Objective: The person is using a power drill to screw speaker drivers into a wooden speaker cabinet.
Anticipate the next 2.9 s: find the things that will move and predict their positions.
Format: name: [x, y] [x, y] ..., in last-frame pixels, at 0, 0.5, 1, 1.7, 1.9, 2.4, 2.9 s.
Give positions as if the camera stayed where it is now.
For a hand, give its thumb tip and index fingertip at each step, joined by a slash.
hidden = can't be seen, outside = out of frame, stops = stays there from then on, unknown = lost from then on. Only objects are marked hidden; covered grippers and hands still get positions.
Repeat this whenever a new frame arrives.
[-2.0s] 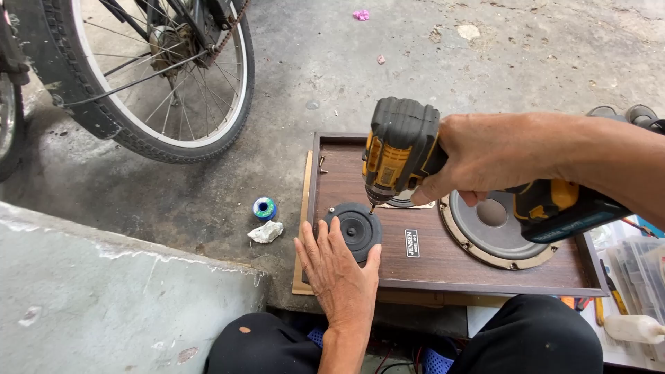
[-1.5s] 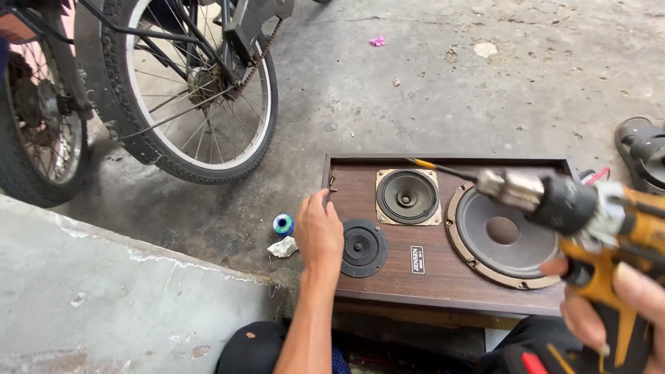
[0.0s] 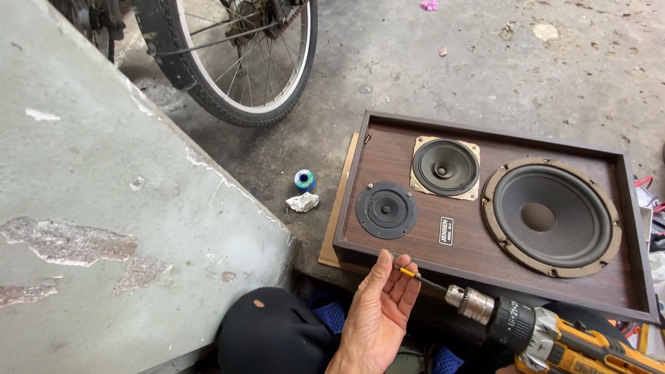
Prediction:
yellow and black cordless drill: hidden hidden hidden [553, 255] [555, 254] [496, 190] [473, 184]
small metal screw: [397, 267] [393, 261] [398, 248] [405, 232] [406, 233] [406, 229] [402, 230]
left hand: [380, 256]/[397, 257] [378, 253]/[392, 253] [420, 251]/[439, 246] [371, 227]/[336, 201] [366, 222]/[339, 201] stops

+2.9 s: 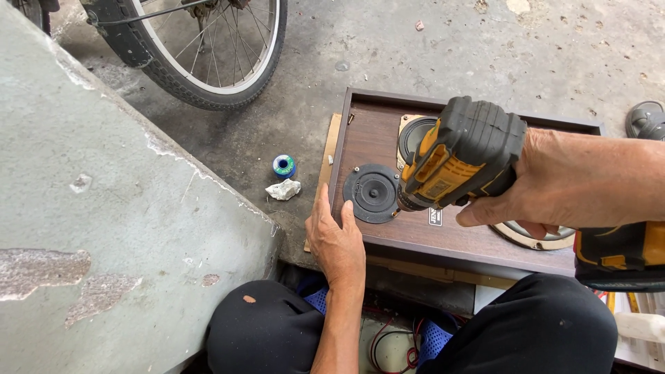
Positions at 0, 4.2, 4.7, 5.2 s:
small metal screw: [351, 118] [390, 255] [390, 252] [385, 218]
left hand: [348, 204]/[323, 185] [370, 237]/[383, 239] [379, 240]/[390, 241] [377, 215]/[393, 203]

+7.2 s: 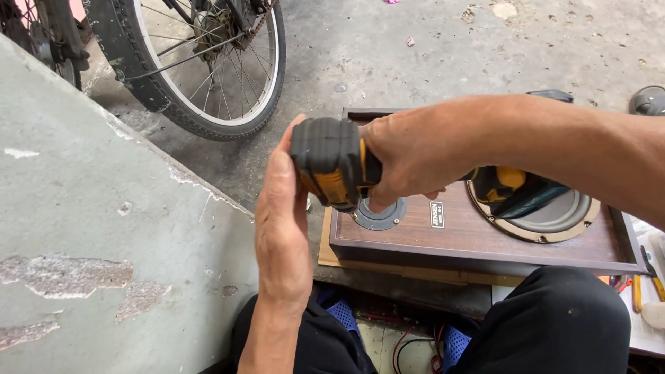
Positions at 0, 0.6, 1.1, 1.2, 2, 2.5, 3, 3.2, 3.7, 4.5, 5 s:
yellow and black cordless drill: [341, 164] [364, 154] [366, 159] [364, 160] [363, 158] [375, 107] [385, 106] [384, 106] [383, 109] stops
left hand: [277, 164]/[299, 122] [354, 125]/[359, 109] [354, 132]/[359, 115] [353, 132]/[359, 115] [351, 132]/[353, 115] [372, 72]/[371, 59] [386, 67]/[382, 60] [385, 69]/[382, 62] [382, 75]/[376, 69] [379, 78]/[375, 74] [378, 81]/[373, 76]
right hand: [372, 213]/[354, 181] [380, 209]/[394, 190] [381, 211]/[393, 193] [381, 211]/[398, 194] [378, 208]/[399, 191] [377, 166]/[399, 153] [386, 159]/[404, 152] [386, 159]/[409, 154] [394, 159]/[417, 149] [392, 158]/[411, 150] [392, 158]/[408, 150]

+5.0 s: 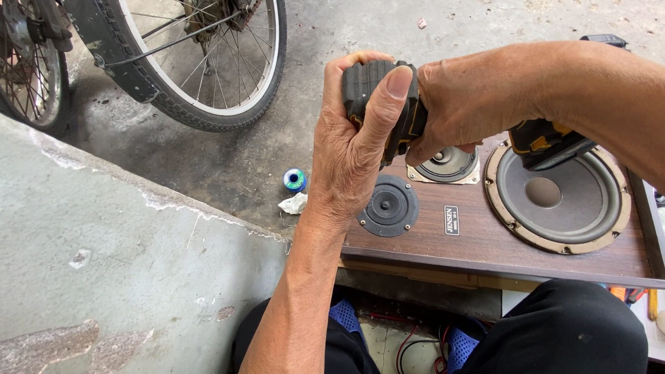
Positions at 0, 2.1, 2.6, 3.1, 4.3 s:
left hand: [400, 81]/[389, 71] [352, 163]/[346, 139] [358, 107]/[367, 88] [398, 110]/[395, 89] [421, 193]/[410, 127]

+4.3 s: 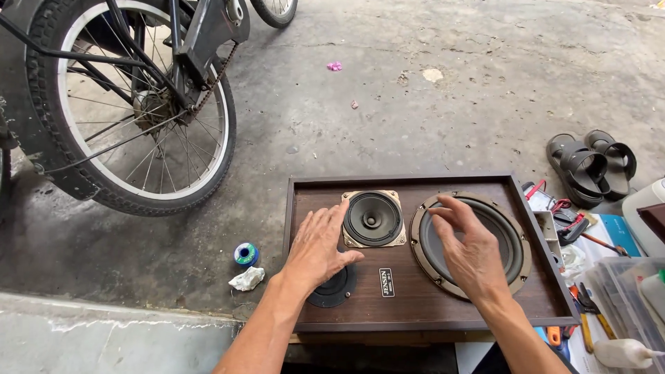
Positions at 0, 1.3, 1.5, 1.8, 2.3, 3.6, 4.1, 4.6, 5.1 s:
left hand: [362, 262]/[346, 201] [359, 258]/[344, 197] [359, 260]/[343, 197] [359, 260]/[344, 197] [361, 262]/[343, 200] [389, 252]/[388, 198] [389, 260]/[386, 202] [349, 224]/[356, 181] [353, 237]/[372, 194]
right hand: [435, 222]/[437, 198] [423, 282]/[412, 276] [413, 298]/[400, 294] [406, 311]/[401, 308] [412, 286]/[408, 279] [408, 289]/[405, 287] [408, 291]/[406, 289] [406, 295]/[405, 292] [406, 298]/[404, 294]

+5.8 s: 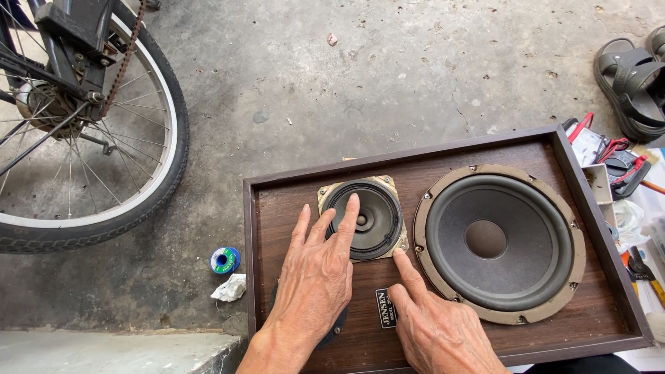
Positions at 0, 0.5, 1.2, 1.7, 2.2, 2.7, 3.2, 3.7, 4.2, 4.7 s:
left hand: [339, 255]/[354, 199] [345, 256]/[363, 201] [366, 230]/[365, 183] [343, 200]/[326, 157] [333, 209]/[282, 160] [344, 216]/[286, 163] [264, 185]/[226, 169] [263, 186]/[230, 171] stops
right hand: [410, 313]/[407, 309] [408, 314]/[406, 308] [405, 313]/[407, 311] [393, 295]/[385, 279] [372, 257]/[362, 214] [369, 281]/[351, 244] [353, 275]/[334, 235] [350, 276]/[333, 236] [339, 267]/[342, 221] [337, 254]/[351, 205]

